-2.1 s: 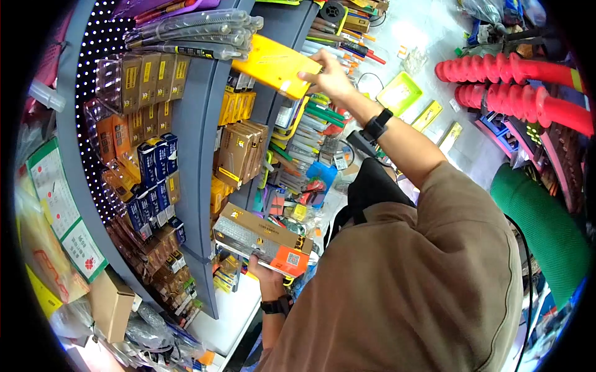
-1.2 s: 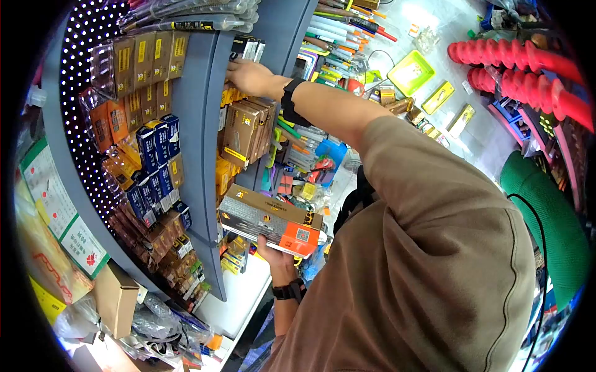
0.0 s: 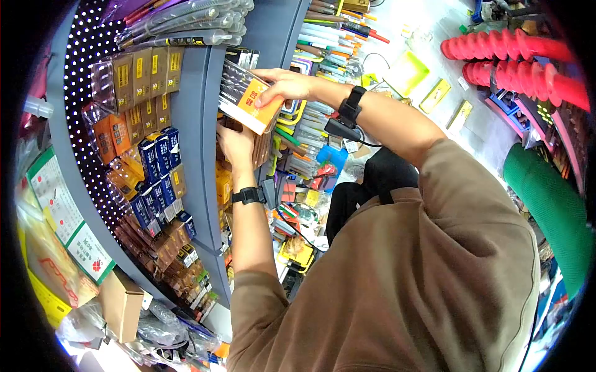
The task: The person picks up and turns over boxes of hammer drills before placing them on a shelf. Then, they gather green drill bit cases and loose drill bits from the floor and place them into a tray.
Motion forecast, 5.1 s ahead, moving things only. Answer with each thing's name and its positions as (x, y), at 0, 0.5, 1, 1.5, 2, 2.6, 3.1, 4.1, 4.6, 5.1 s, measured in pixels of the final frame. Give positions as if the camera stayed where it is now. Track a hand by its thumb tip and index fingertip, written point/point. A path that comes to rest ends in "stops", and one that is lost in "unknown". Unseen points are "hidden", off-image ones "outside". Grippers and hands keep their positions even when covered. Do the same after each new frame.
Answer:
gray and orange drill box: (248, 98) (235, 112) (228, 118) hidden hidden hidden hidden hidden hidden hidden
lime green tray with picture label: (406, 73) (406, 73) (406, 73) (406, 73) (406, 73) (406, 73) (406, 73) (406, 73) (413, 76) (434, 117)
left hand: (250, 116)/(212, 115) (261, 123)/(228, 113) (234, 123)/(221, 127) (220, 143)/(213, 141) (263, 199)/(260, 191) (297, 227)/(296, 222) (351, 240)/(351, 233) (406, 93)/(399, 81) (392, 74)/(388, 71) (409, 107)/(409, 99)
right hand: (256, 104)/(242, 75) (230, 108)/(225, 74) (233, 127)/(213, 96) (216, 104)/(208, 90) (224, 113)/(224, 85) (452, 224)/(457, 217) (449, 261)/(449, 260) (448, 226)/(448, 226) (435, 241)/(435, 242) (415, 285)/(411, 285)

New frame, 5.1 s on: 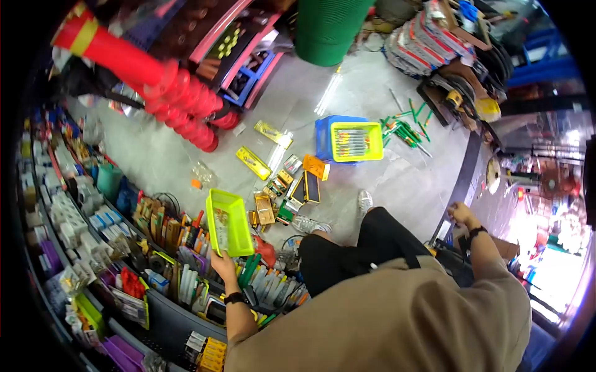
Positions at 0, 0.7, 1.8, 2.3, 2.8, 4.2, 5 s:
lime green tray with picture label: (229, 223) (443, 197) (429, 158) (408, 164) stops
bundle of thin green drill cases: hidden hidden (406, 136) (406, 136) (409, 136) (419, 145) (424, 151)
left hand: (222, 249)/(217, 245) (422, 213)/(419, 209) (417, 156)/(414, 153) (396, 160)/(396, 157) (407, 141)/(407, 136) (415, 157)/(412, 151) (385, 139)/(382, 128)
right hand: (448, 206)/(449, 208) (486, 192)/(484, 189) (463, 129)/(462, 127) (415, 133)/(413, 127) (416, 130)/(415, 126) (425, 134)/(423, 133) (424, 132)/(424, 131)

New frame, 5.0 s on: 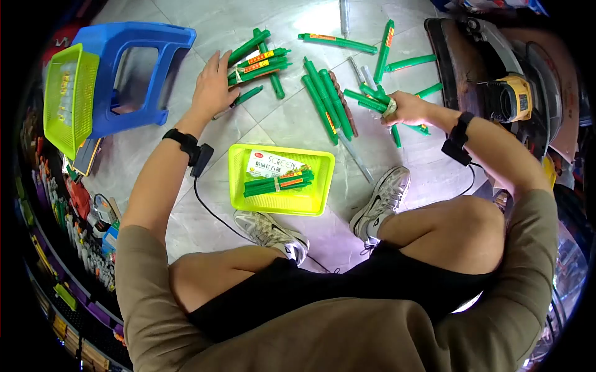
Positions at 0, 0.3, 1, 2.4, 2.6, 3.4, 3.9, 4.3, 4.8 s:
bundle of green drill cases with white tie: (258, 68) (259, 64) (293, 179) (283, 160) stops
bundle of thick green drill cases: (386, 108) (355, 82) (362, 107) (331, 127) (330, 123) (312, 163) (323, 139) (324, 131) (326, 131)
left hand: (236, 83)/(230, 51) (242, 82)/(239, 57) (270, 203)/(282, 183) (313, 133)/(319, 113) (327, 159)/(331, 131) (299, 179)/(304, 166) (284, 142)/(293, 114) (270, 114)/(267, 99) (271, 112)/(267, 98)
right hand: (382, 119)/(385, 115) (353, 100)/(351, 93) (357, 118)/(364, 103) (313, 117)/(303, 104) (322, 82)/(306, 88) (343, 164)/(333, 140) (357, 147)/(350, 129) (378, 130)/(366, 130) (376, 125)/(358, 128)

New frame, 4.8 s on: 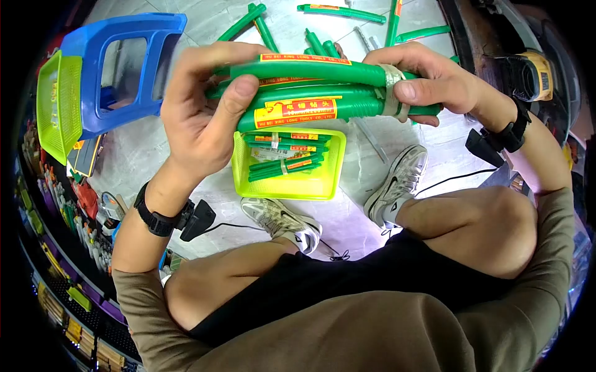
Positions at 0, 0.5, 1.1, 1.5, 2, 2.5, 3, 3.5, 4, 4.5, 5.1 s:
bundle of thick green drill cases: (321, 91) (323, 110) (339, 126) (365, 117) (346, 99) (325, 93) (329, 99) (326, 103) (326, 118) (329, 116) (337, 125)
green drill case with orange label: (402, 74) (402, 74) (402, 74) (402, 74) (403, 82) (404, 89) (404, 88) (377, 50) (354, 82) (360, 74) (355, 49)
thick plain green drill case: (239, 25) (239, 25) (244, 29) (279, 45) (273, 50) stops
left hand: (254, 81)/(249, 65) (278, 86)/(291, 87) (231, 51)/(227, 35) (276, 74)/(273, 47) (318, 110)/(317, 92) (285, 87)/(286, 93) (280, 85)/(280, 100) (278, 89)/(272, 103) (280, 103)/(277, 110) (286, 105)/(281, 109) (303, 114)/(296, 114)
right hand: (395, 92)/(371, 99) (360, 123)/(352, 107) (373, 140)/(364, 117) (389, 135)/(385, 120) (400, 70)/(379, 78) (392, 86)/(397, 80) (407, 86)/(411, 74) (381, 75)/(369, 51) (359, 116)/(362, 77) (359, 96)/(366, 73) (340, 62)/(339, 48)

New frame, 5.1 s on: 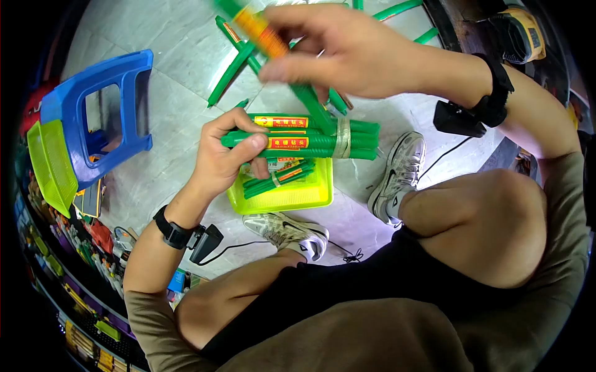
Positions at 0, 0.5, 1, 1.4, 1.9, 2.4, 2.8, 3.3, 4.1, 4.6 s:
bundle of thick green drill cases: (302, 137) (309, 128) (280, 101) (274, 95) (277, 101) (272, 102) (277, 106) (285, 107) (277, 121) (300, 152)
green drill case with orange label: (282, 58) (288, 89) (325, 80) (293, 106) (256, 103) (260, 102) hidden hidden hidden hidden
left hand: (261, 134)/(257, 135) (281, 119)/(277, 121) (254, 109)/(246, 91) (270, 111)/(272, 93) (215, 101)/(219, 92) (228, 97)/(242, 86) (246, 100)/(266, 89) (266, 110)/(273, 91) (255, 148)/(264, 126) (279, 172)/(280, 145)
right hand: (262, 81)/(271, 59) (287, 99)/(291, 90) (323, 86)/(328, 79) (295, 111)/(296, 100) (308, 105)/(295, 104) (309, 110)/(305, 106) (312, 114)/(306, 107) (318, 120)/(318, 104) (311, 126)/(311, 101) (307, 177)/(321, 155)

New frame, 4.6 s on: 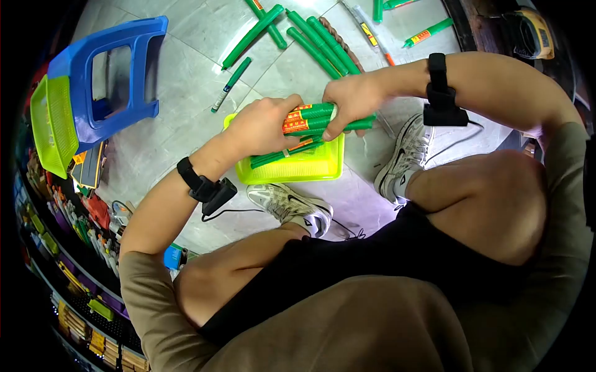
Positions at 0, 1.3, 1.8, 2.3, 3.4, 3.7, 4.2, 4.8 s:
lime green tray with picture label: (288, 152) (291, 145) (283, 134) stops
bundle of thick green drill cases: (315, 119) (286, 141) stops
slim dark green drill case: (231, 84) (231, 84) (230, 72) (237, 80) (254, 80) stops
clear drill tube with orange cap: (383, 124) (370, 101) (369, 96) (369, 103) (368, 17) (368, 21) (367, 20) (357, 4)
left hand: (294, 135)/(297, 108) (274, 117)/(272, 98) (237, 85)/(227, 78) (233, 95)/(230, 86) (208, 57)/(195, 48) (199, 65)/(181, 50) (199, 69)/(182, 51) (197, 71)/(181, 52)
right hand: (324, 138)/(338, 121) (382, 123)/(391, 111) (377, 105)/(373, 104) (373, 101)/(366, 102) (376, 42)/(385, 34) (378, 45)/(389, 38) (376, 44)/(388, 37) (369, 24)/(377, 24)

